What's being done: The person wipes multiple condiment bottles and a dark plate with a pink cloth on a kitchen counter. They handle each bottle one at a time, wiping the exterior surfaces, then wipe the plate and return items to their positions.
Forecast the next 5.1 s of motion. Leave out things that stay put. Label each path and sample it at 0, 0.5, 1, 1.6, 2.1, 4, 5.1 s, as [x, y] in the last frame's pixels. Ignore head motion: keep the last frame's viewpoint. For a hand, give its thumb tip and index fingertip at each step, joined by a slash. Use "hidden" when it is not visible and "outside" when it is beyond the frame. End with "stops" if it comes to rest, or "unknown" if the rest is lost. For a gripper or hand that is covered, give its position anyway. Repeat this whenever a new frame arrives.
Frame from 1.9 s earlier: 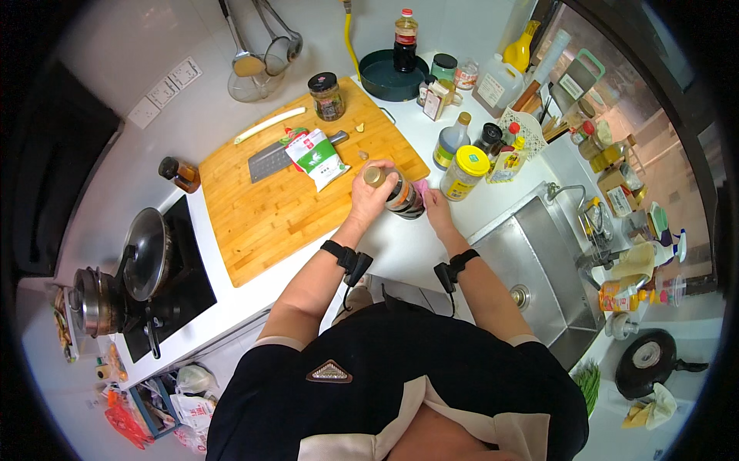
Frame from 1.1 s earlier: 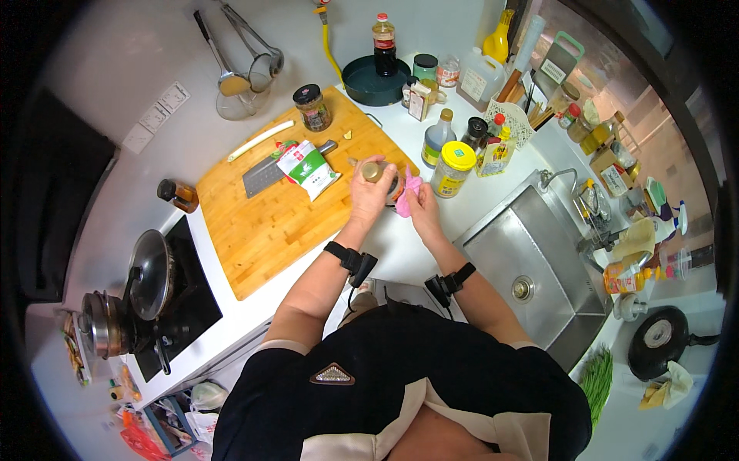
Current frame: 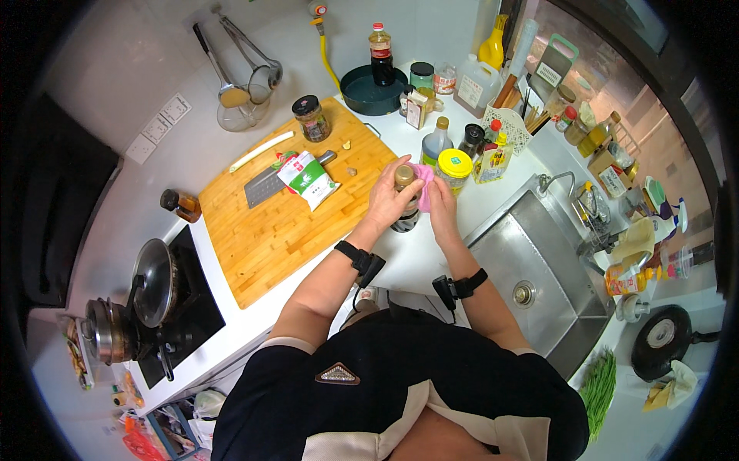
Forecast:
gold-capped dark sauce bottle: [404, 202] [405, 205] [407, 209] [406, 208] [390, 205] [256, 201] [254, 193]
pink cloth: [424, 184] [427, 190] [425, 185] [421, 216] [401, 186] [355, 193] [359, 88]
left hand: [422, 183]/[410, 158] [419, 184]/[411, 162] [423, 186]/[416, 175] [422, 185]/[418, 178] [393, 187]/[390, 180] [246, 170]/[243, 169] [357, 114]/[352, 105]
right hand: [430, 181]/[425, 174] [426, 186]/[426, 185] [428, 188]/[422, 186] [423, 196]/[418, 196] [407, 195]/[401, 185] [362, 178]/[353, 182] [368, 68]/[357, 78]

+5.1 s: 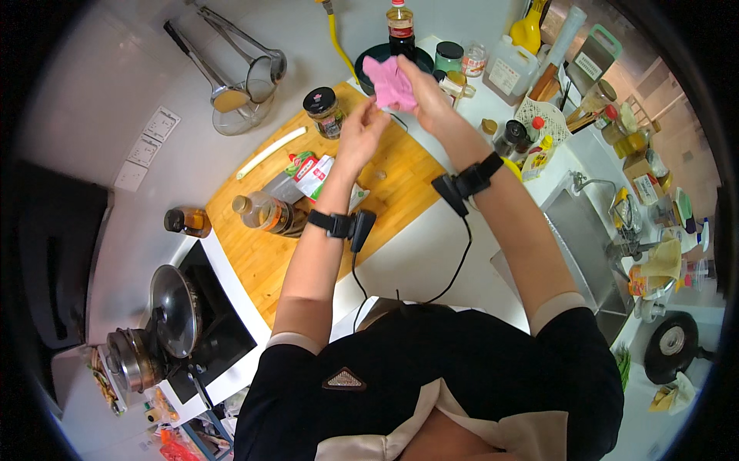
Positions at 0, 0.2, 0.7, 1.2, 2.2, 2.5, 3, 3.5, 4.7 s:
pink cloth: [389, 82] [400, 35] outside [397, 11] [420, 81] [433, 132] [458, 223] [498, 220] [472, 221]
red-capped soy sauce bottle: [401, 29] [401, 29] [399, 33] [404, 39] [392, 70] [414, 167] [448, 235] [452, 229] [451, 226]
left hand: [389, 116]/[380, 101] [391, 92]/[381, 81] [431, 151]/[422, 136] [428, 151]/[422, 136] [380, 121]/[382, 113] [375, 135]/[377, 126] [442, 181]/[455, 175] [466, 212]/[468, 197] [468, 211]/[467, 191]
right hand: [401, 58]/[385, 69] [399, 17]/[396, 27] [401, 5]/outside [402, 15]/[400, 3] [411, 33]/[404, 21] [432, 140]/[422, 120] [455, 228]/[450, 205] [508, 204]/[499, 194] [478, 223]/[479, 201]

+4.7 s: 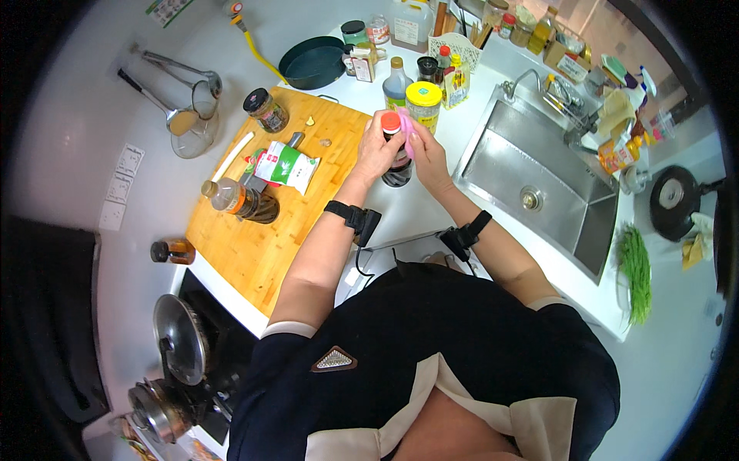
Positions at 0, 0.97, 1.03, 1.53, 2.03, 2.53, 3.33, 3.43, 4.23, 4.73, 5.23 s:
pink cloth: [408, 136] [418, 149] [419, 147] [435, 141] [414, 130] [418, 142] [363, 153] [371, 153] [386, 105] [369, 149] [391, 117]
red-capped soy sauce bottle: [395, 152] [396, 152] [396, 151] [396, 151] [395, 152] [390, 157] [380, 168] [380, 168] [395, 156] [394, 154] [394, 160]
left hand: [403, 131]/[395, 116] [399, 133]/[390, 122] [400, 133]/[390, 122] [399, 136]/[393, 123] [399, 139]/[393, 118] [405, 139]/[387, 106] [318, 133]/[316, 115] [319, 136]/[320, 119] [380, 116]/[390, 115] [369, 136]/[385, 140] [403, 133]/[403, 118]
right hand: [413, 134]/[407, 118] [429, 145]/[415, 148] [435, 139]/[417, 142] [437, 143]/[429, 126] [413, 138]/[407, 123] [446, 116]/[418, 121] [412, 160]/[410, 157] [416, 148]/[410, 145] [391, 125]/[392, 109] [379, 141]/[388, 126] [374, 140]/[372, 115]

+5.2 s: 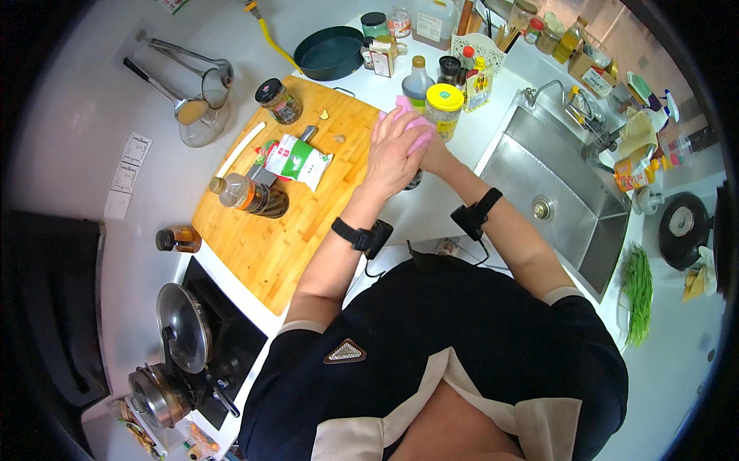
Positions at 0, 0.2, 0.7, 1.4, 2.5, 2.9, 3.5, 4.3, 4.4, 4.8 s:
pink cloth: [411, 122] [411, 121] [376, 122] [382, 138] [383, 140] [386, 140] [384, 147] [399, 158] [397, 167] [402, 164]
red-capped soy sauce bottle: [410, 165] [408, 164] [403, 157] [403, 149] [405, 137] [407, 142] [405, 147] [406, 145] [405, 146] [400, 138]
left hand: [422, 140]/[423, 123] [418, 129]/[423, 120] [374, 132]/[385, 126] [398, 152]/[387, 126] [385, 145]/[391, 136] [383, 136]/[391, 132] [383, 147]/[389, 142] [386, 142]/[389, 131] [387, 148]/[392, 141] [384, 144]/[398, 141]
right hand: [390, 143]/[391, 116] [389, 143]/[390, 120] [388, 133]/[390, 106] [377, 126]/[376, 101] [383, 111]/[393, 109] [384, 127]/[404, 115] [388, 125]/[397, 119] [387, 124]/[396, 117] [387, 123]/[396, 116] [379, 117]/[392, 104]

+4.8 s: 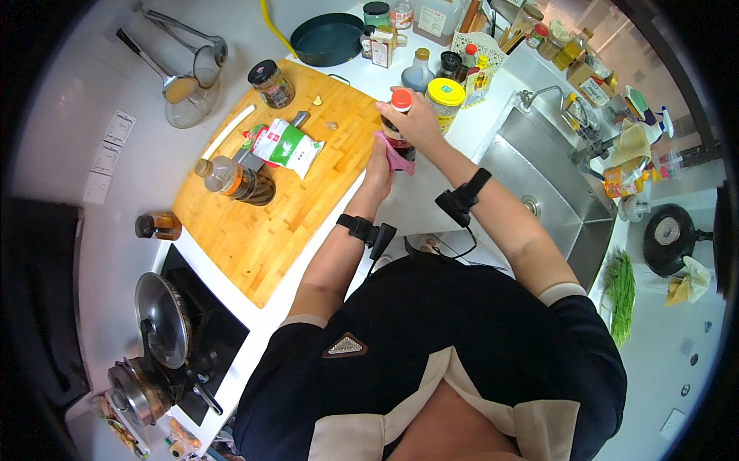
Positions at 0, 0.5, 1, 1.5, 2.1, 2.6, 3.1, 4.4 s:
pink cloth: [395, 156] [391, 148] [394, 113] [393, 155] [401, 177] [401, 207] [401, 161] [345, 156]
red-capped soy sauce bottle: [398, 129] [403, 133] [406, 133] [404, 131] [420, 130] [439, 154] [490, 111] [482, 97]
left hand: [379, 135]/[392, 132] [381, 130]/[390, 122] [381, 110]/[390, 101] [381, 134]/[390, 128] [384, 143]/[406, 142] [402, 165]/[409, 177] [386, 136]/[400, 144] [321, 140]/[344, 134]
right hand: [379, 106]/[392, 94] [389, 111]/[395, 102] [389, 108]/[400, 101] [392, 109]/[396, 103] [421, 94]/[418, 95] [448, 105]/[445, 105] [494, 76]/[494, 79] [347, 73]/[340, 89]

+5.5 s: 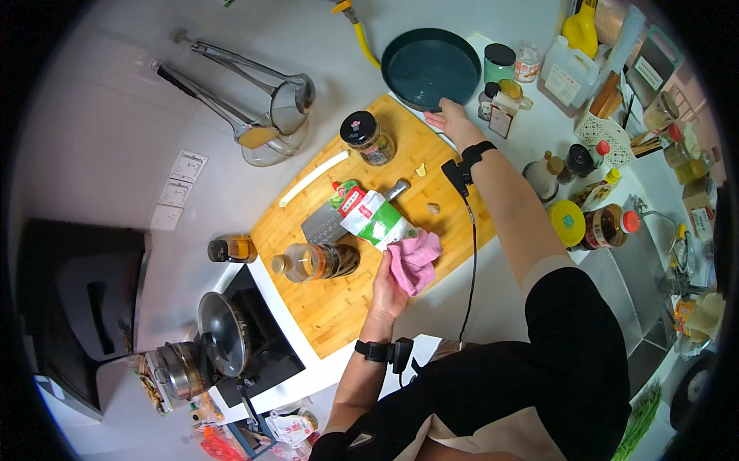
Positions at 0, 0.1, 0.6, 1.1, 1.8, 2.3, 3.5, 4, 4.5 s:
pink cloth: [415, 260] [417, 260] [415, 267] [386, 319] [478, 312] [486, 321] [499, 297] [472, 266] [527, 279]
dark green round plate: [431, 70] [426, 65] [435, 79] [455, 295] [507, 308] [517, 334] [513, 292] stops
left hand: [385, 249]/[405, 240] [387, 250]/[408, 240] [382, 251]/[409, 243] [379, 304]/[389, 295] [472, 290]/[484, 284] [481, 302]/[496, 288] [467, 297]/[458, 265] [464, 300]/[460, 265] [463, 295]/[454, 267]
right hand: [438, 99]/[437, 103] [437, 96]/[435, 100] [453, 134]/[448, 136] [506, 314]/[497, 314] [542, 309]/[536, 312] [529, 330]/[534, 303] [511, 303]/[502, 297] [477, 283]/[469, 266] [529, 284]/[524, 272]

